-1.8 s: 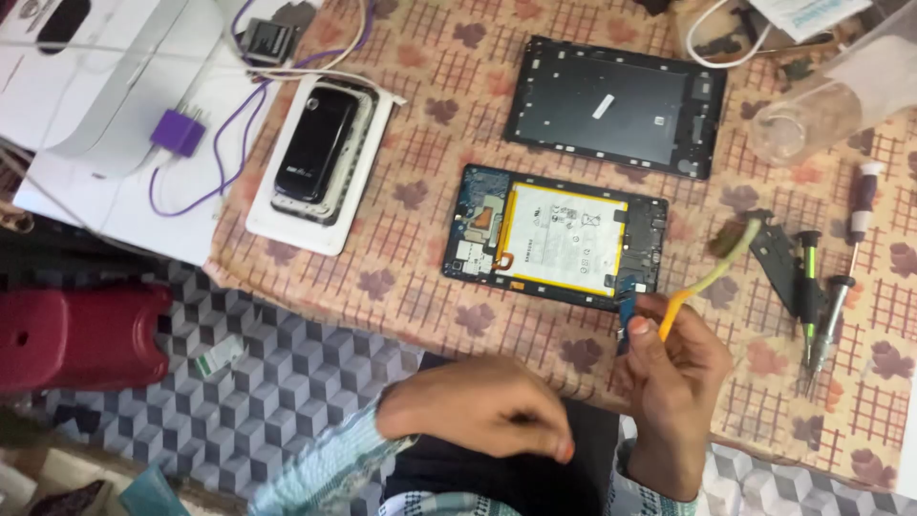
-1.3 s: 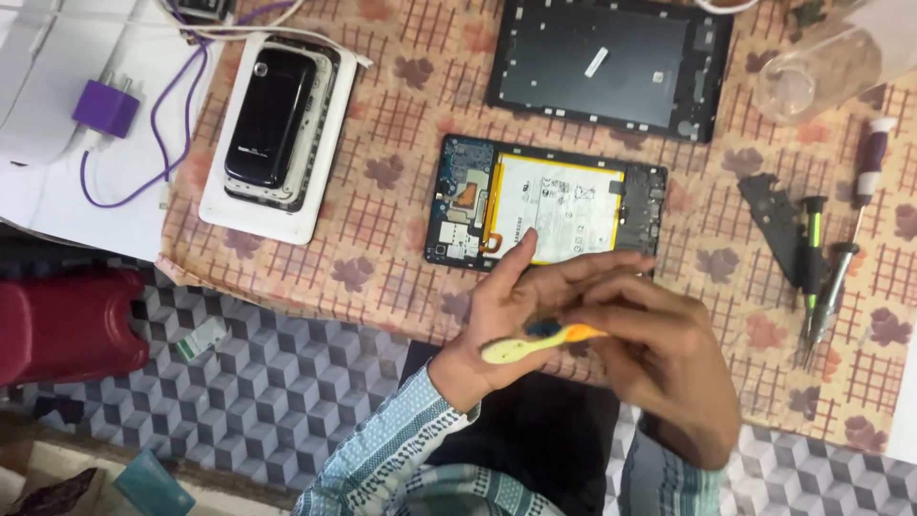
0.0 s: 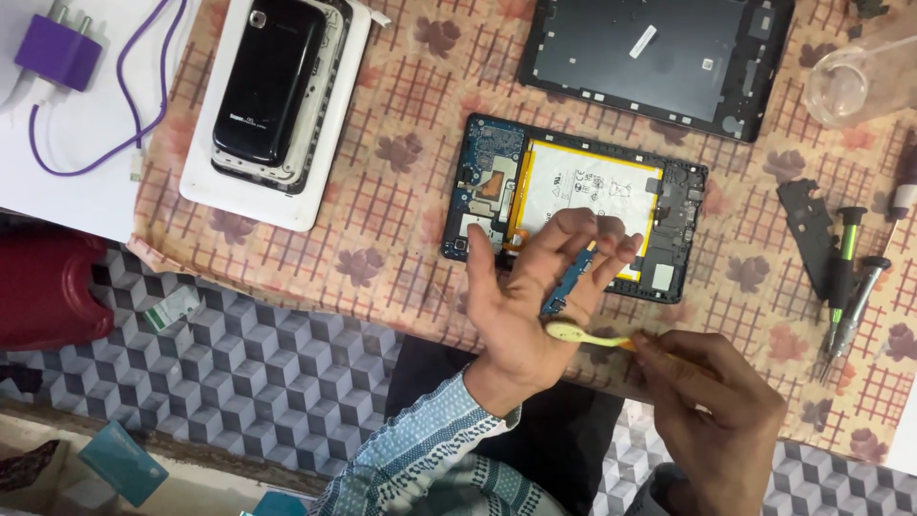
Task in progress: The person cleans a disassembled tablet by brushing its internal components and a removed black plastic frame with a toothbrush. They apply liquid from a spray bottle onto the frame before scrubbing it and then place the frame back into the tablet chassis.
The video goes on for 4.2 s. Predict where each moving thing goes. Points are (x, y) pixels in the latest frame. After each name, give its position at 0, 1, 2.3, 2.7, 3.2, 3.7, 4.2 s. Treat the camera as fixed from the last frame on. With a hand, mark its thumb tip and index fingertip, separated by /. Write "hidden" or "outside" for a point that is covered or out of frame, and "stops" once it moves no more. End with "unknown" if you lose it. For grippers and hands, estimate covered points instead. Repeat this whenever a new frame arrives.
yellow-orange toothbrush: (625, 344) (651, 328) (642, 326) (647, 321) (626, 328) (650, 323) (659, 306)
small blue circuit board: (569, 280) (562, 298) (583, 292) (585, 293) (567, 288) (570, 286) (575, 292)
left hand: (465, 229)/(590, 236) (432, 273)/(568, 279) (461, 245)/(617, 284) (461, 243)/(621, 290) (450, 244)/(602, 248) (444, 253)/(596, 263) (468, 243)/(625, 248)
right hand: (639, 361)/(640, 334) (669, 350)/(671, 330) (665, 343)/(668, 344) (682, 332)/(661, 322) (659, 356)/(634, 330) (671, 331)/(667, 318) (676, 332)/(682, 303)

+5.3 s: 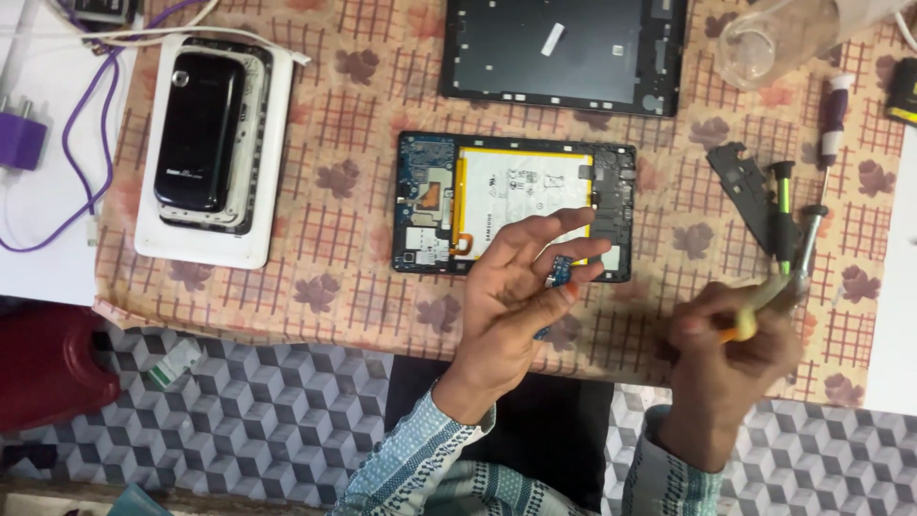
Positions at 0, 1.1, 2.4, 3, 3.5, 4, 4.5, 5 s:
yellow-orange toothbrush: (747, 318) (770, 269) (728, 278) (731, 277) (710, 274) (720, 272) (718, 274) (667, 241)
small blue circuit board: (557, 280) (608, 217) (602, 193) (601, 189) (603, 196) (610, 198) stops
left hand: (570, 289)/(564, 229) (598, 244)/(597, 229) (590, 225)/(590, 206) (586, 244)/(587, 177) (613, 250)/(597, 174) (553, 141)/(637, 30) unknown
right hand: (689, 306)/(694, 310) (671, 276)/(695, 240) (640, 291)/(656, 252) (635, 289)/(662, 252) (634, 288)/(697, 230) (639, 287)/(716, 223) (639, 296)/(700, 239) (626, 277)/(670, 217)

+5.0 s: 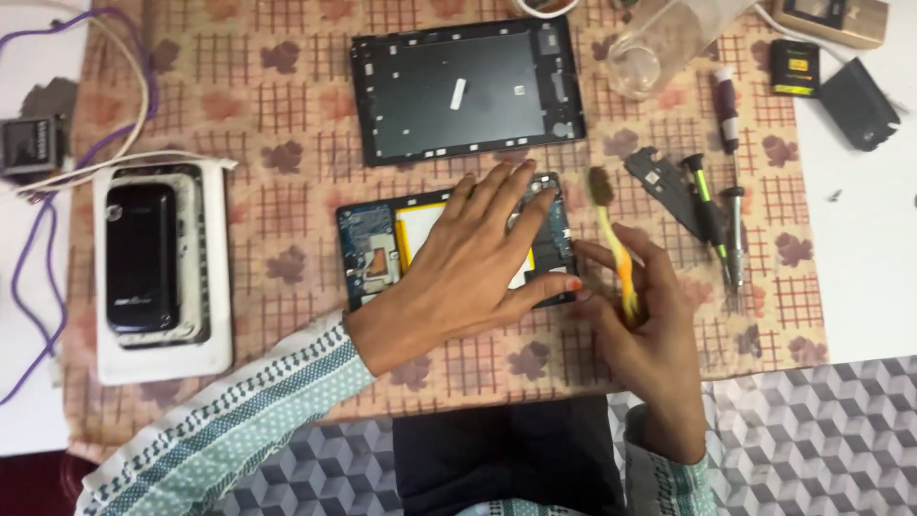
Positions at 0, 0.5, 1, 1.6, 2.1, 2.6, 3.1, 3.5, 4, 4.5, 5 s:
yellow-orange toothbrush: (619, 252) (612, 259) (589, 262) (618, 254) (615, 263) (585, 291) (562, 303) (558, 301) (556, 293) (611, 275) (632, 265)
left hand: (573, 282)/(540, 190) (559, 270)/(542, 199) (557, 298)/(541, 218) (556, 295)/(540, 234) (554, 299)/(538, 242) (553, 296)/(531, 252) (537, 291)/(538, 250) (545, 300)/(538, 246) (547, 298)/(538, 222) (563, 302)/(553, 227) (564, 307)/(548, 248)
right hand: (590, 294)/(617, 228) (584, 296)/(602, 237) (578, 294)/(600, 233) (598, 289)/(644, 222) (597, 299)/(644, 229) (592, 305)/(616, 244) (576, 311)/(590, 254) (577, 314)/(577, 255) (580, 314)/(578, 258) (605, 304)/(653, 235) (610, 305)/(656, 235)

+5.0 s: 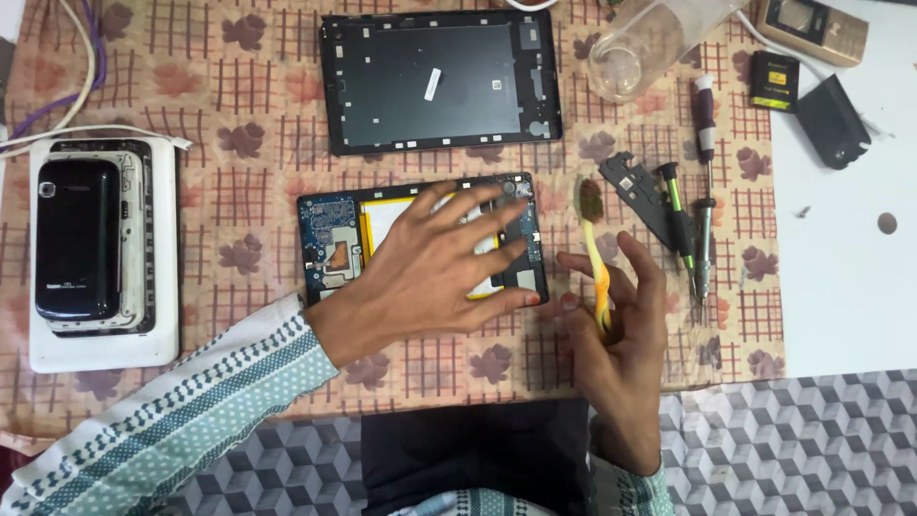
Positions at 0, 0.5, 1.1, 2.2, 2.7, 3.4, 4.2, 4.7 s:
yellow-orange toothbrush: (599, 268) (592, 270) (587, 268) (640, 179) (634, 161) (626, 418) (647, 242) (615, 270)
black plastic frame piece: (636, 196) (636, 196) (636, 196) (629, 171) (623, 186) (514, 325) (449, 304) (426, 318)
clear spray bottle: (659, 34) (659, 34) (659, 34) (659, 34) (659, 34) (659, 34) (659, 34) outside
left hand: (530, 309)/(515, 248) (525, 320)/(511, 237) (535, 300)/(504, 188) (533, 277)/(527, 196) (530, 270)/(516, 189) (440, 268)/(509, 221) (378, 289)/(464, 253) (361, 313)/(439, 278)
right hand: (576, 308)/(624, 237) (570, 308)/(611, 239) (567, 304)/(611, 238) (660, 214)/(669, 163) (642, 200)/(653, 154) (577, 362)/(581, 345) (651, 263)/(697, 196) (681, 3)/outside

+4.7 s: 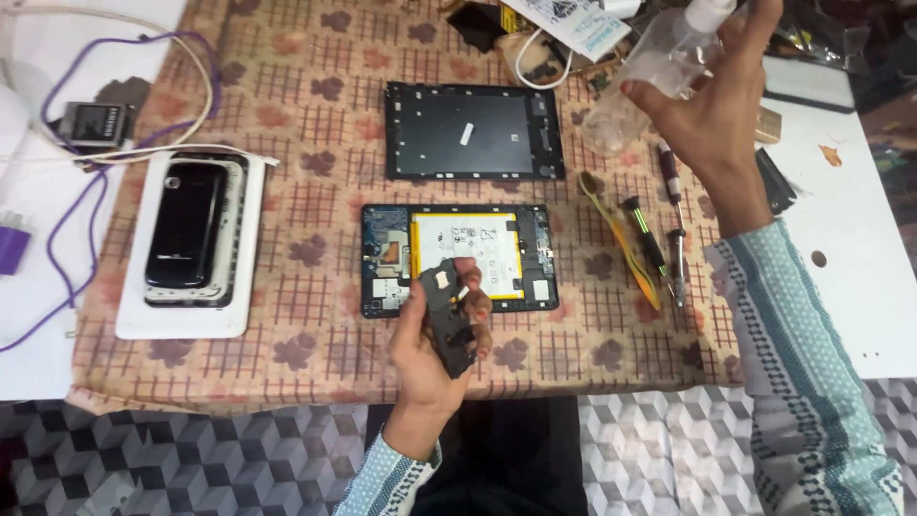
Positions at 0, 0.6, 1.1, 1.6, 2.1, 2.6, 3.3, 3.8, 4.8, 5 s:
black plastic frame piece: (447, 317) (350, 246) (342, 282) (330, 274) (324, 265) (293, 243) (317, 236) (300, 253) (295, 257) (288, 262)
clear spray bottle: (652, 79) (489, 453) (433, 414) (424, 376) (421, 302) (419, 287) (417, 308) (411, 304) (397, 304) (392, 302)
left hand: (407, 284)/(466, 265) (283, 208)/(393, 173) (284, 239)/(392, 213) (270, 234)/(369, 207) (258, 233)/(352, 200) (216, 213)/(320, 178) (246, 195)/(338, 165) (235, 212)/(328, 168) (233, 228)/(315, 175) (227, 232)/(311, 178)
right hand: (626, 91)/outside (445, 503)/(560, 333) (413, 424)/(435, 279) (394, 396)/(450, 240) (397, 326)/(428, 215) (360, 305)/(402, 211) (367, 312)/(377, 216) (362, 331)/(393, 195) (322, 275)/(356, 205) (308, 289)/(341, 220)

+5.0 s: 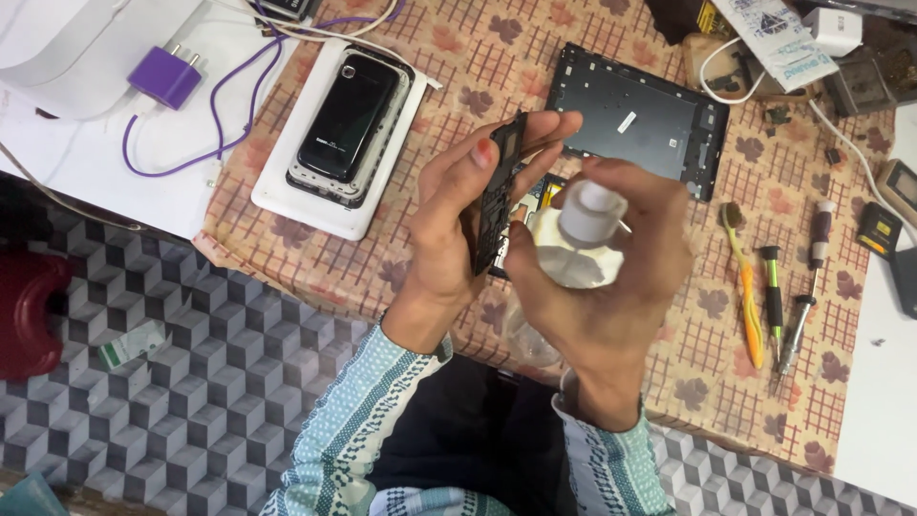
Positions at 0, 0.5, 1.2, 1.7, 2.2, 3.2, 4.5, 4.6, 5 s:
black plastic frame piece: (494, 193) (482, 194) (469, 203) (479, 206) (485, 211) (483, 212) (466, 313) (447, 320) (508, 268)
clear spray bottle: (570, 265) (554, 258) (565, 271) (590, 311) (559, 299) (578, 306) (572, 274) (572, 277) (571, 282)
left hand: (477, 144)/(546, 127) (462, 142)/(529, 125) (448, 153)/(515, 128) (457, 161)/(522, 143) (456, 169)/(531, 149) (452, 164)/(530, 155) (585, 331)/(554, 228) (576, 316)/(537, 230) (605, 294)/(577, 210)
right hand: (512, 222)/(595, 167) (515, 218)/(588, 160) (514, 239)/(596, 183) (639, 257)/(563, 283) (579, 222)/(540, 254) (608, 206)/(567, 243) (515, 297)/(613, 231) (514, 297)/(615, 234) (512, 308)/(605, 236)

